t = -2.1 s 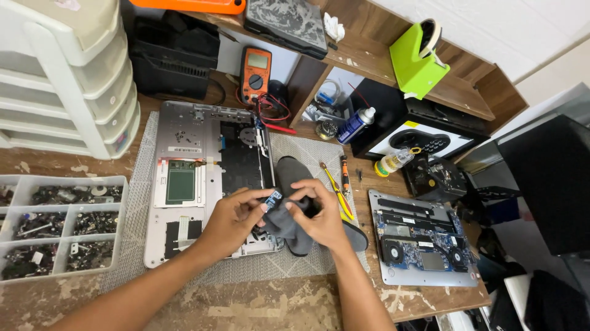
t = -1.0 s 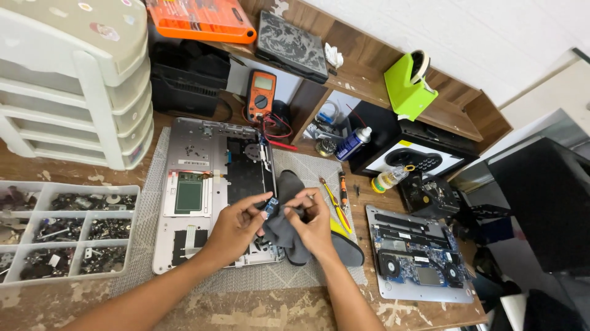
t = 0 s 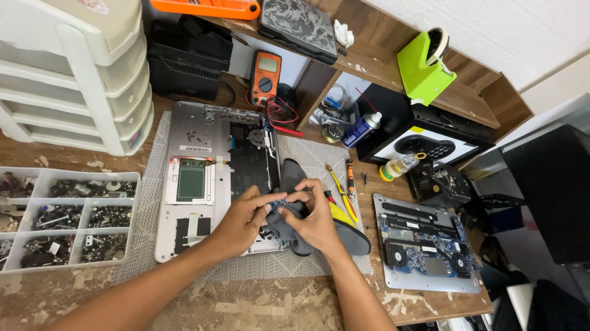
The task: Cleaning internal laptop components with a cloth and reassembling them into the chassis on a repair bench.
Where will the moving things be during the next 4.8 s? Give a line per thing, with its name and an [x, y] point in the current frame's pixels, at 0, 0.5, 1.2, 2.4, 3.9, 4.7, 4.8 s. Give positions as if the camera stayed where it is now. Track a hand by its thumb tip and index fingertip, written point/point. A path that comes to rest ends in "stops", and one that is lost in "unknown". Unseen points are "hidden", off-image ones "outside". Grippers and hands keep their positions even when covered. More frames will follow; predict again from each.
small blue circuit board: [278, 202] [280, 208] [277, 202] [273, 202] [270, 199] [239, 234] [236, 234]
gray and yellow cloth: [302, 219] [303, 217] [301, 215] [308, 210] [383, 203] stops
left hand: [265, 207]/[285, 194] [270, 209]/[285, 196] [264, 207]/[281, 191] [271, 211]/[273, 193] [263, 209]/[277, 183] [225, 230]/[251, 205] [223, 229]/[249, 203]
right hand: [279, 212]/[297, 189] [283, 211]/[294, 190] [284, 212]/[291, 193] [282, 206]/[278, 203] [297, 196]/[302, 189] [251, 235]/[243, 227] [247, 237]/[240, 229]

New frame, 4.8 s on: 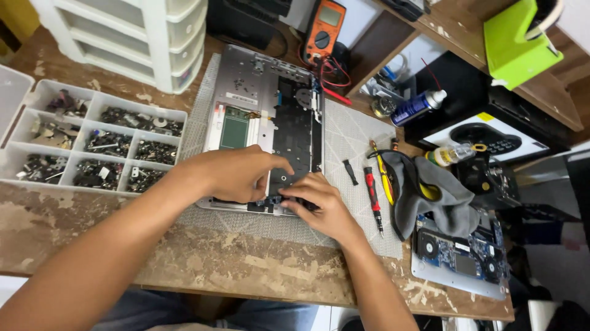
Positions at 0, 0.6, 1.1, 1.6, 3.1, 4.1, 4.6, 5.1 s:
small blue circuit board: [273, 199] [275, 176] [275, 169] [276, 162] [264, 169] [276, 167] [280, 166] [285, 173]
small black brush: [350, 172] [347, 168] [345, 165] [298, 191] [257, 208] [281, 198] stops
left hand: [261, 191]/[290, 169] [262, 175]/[286, 170] [266, 166]/[283, 166] [264, 161]/[286, 154] [262, 172]/[271, 174] [270, 167]/[287, 165] [267, 166]/[287, 163] [272, 165]/[290, 162]
right hand: [283, 203]/[278, 194] [334, 161]/[332, 153] [347, 170]/[345, 160] [291, 193]/[291, 189] [260, 212]/[258, 213] [283, 198]/[279, 199] [277, 203]/[276, 202] [281, 202]/[277, 206]

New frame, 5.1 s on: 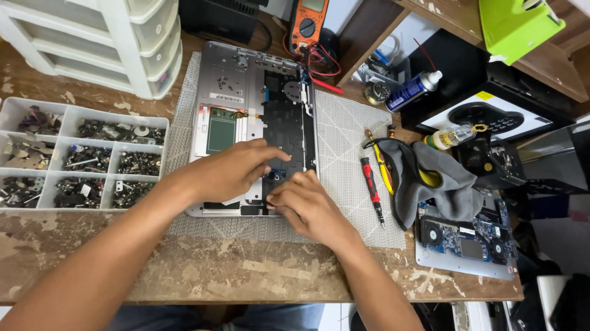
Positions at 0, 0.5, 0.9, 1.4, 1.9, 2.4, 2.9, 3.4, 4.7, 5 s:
small blue circuit board: [277, 174] [278, 175] [276, 173] [275, 174] [276, 173] [277, 169] [282, 162] [284, 162] [283, 167] [284, 168]
small black brush: [275, 204] [274, 207] [277, 206] [284, 198] [282, 198] [259, 205] [250, 206] [247, 206] [265, 204] [268, 205]
left hand: [263, 166]/[282, 161] [263, 169]/[281, 164] [262, 168]/[277, 162] [261, 167]/[278, 163] [260, 166]/[277, 162] [262, 166]/[281, 159] [268, 155]/[288, 148] [268, 157]/[289, 149] [270, 161]/[288, 152] [270, 162]/[288, 154]
right hand: [275, 204]/[272, 208] [276, 209]/[274, 210] [281, 209]/[277, 210] [283, 201]/[283, 201] [279, 200]/[283, 201] [261, 209]/[263, 210] [254, 209]/[256, 216] [254, 208]/[254, 213] [275, 204]/[266, 210] [277, 203]/[273, 204]

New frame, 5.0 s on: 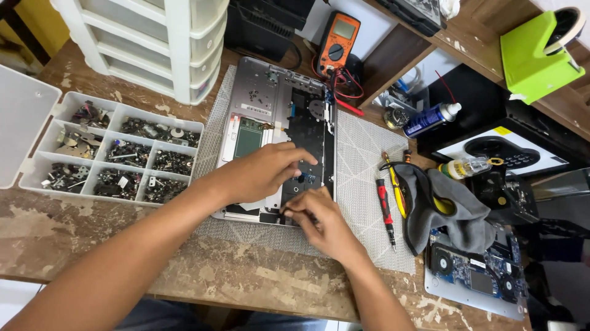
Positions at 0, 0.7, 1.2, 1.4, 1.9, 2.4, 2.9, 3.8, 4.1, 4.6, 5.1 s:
small black brush: [286, 213] [286, 214] [294, 215] [300, 206] [291, 215] [295, 214] [287, 211] [295, 210] [290, 216] [300, 205] [290, 213]
right hand: [295, 213]/[291, 213] [295, 217]/[292, 221] [302, 214]/[299, 215] [303, 209]/[304, 209] [295, 218]/[294, 219] [297, 210]/[297, 210] [287, 212]/[288, 211] [301, 211]/[301, 212] [300, 217]/[294, 223] [301, 202]/[300, 206] [293, 214]/[292, 213]

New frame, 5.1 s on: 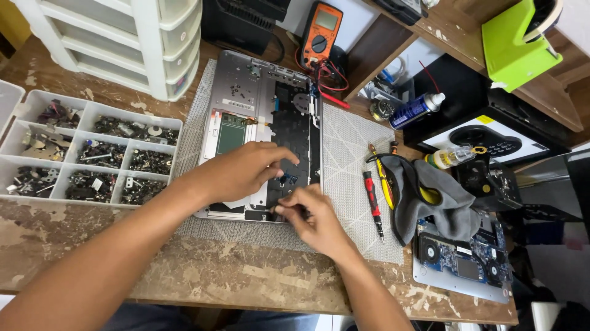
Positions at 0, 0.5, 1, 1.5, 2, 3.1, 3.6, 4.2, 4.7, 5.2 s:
small black brush: [277, 211] [281, 212] [286, 200] [254, 213] [264, 211] [261, 213] [258, 213] [251, 219] [258, 213] [269, 209]
right hand: [281, 211]/[280, 210] [282, 209]/[285, 210] [286, 205]/[290, 209] [255, 213]/[261, 219] [269, 212]/[268, 220] [265, 211]/[266, 214] [264, 211]/[260, 218] [259, 221]/[257, 230] [270, 214]/[263, 224] [272, 212]/[274, 212]

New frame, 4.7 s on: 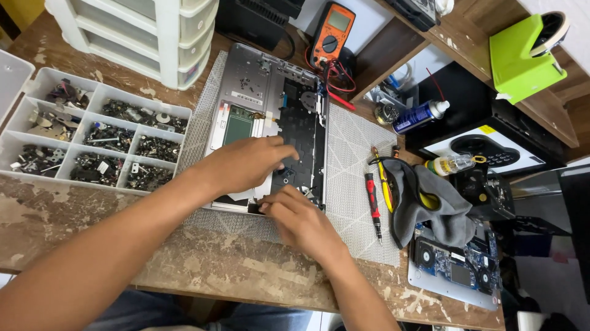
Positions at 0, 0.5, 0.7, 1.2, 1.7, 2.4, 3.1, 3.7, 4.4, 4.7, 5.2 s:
small blue circuit board: [286, 171] [287, 171] [287, 172] [286, 173] [286, 173] [285, 172] [287, 174] [293, 186] [269, 201] [261, 205] [260, 209]
small black brush: [263, 207] [274, 204] [280, 206] [281, 203] [280, 211] [309, 194] [340, 185] stops
left hand: [278, 163]/[292, 154] [279, 163]/[294, 154] [280, 163]/[293, 154] [279, 164]/[291, 157] [280, 164]/[293, 156] [279, 166]/[292, 158] [278, 168]/[292, 160] [285, 172]/[302, 166] [275, 180]/[288, 180] [270, 195]/[280, 186] [265, 203]/[264, 204]
right hand: [274, 209]/[267, 218] [276, 207]/[279, 207] [283, 210]/[285, 211] [285, 206]/[285, 210] [287, 214]/[284, 221] [299, 195]/[300, 196] [334, 183]/[336, 179] [295, 197]/[293, 185] [282, 212]/[280, 211] [275, 213]/[272, 212] [277, 216]/[273, 216]

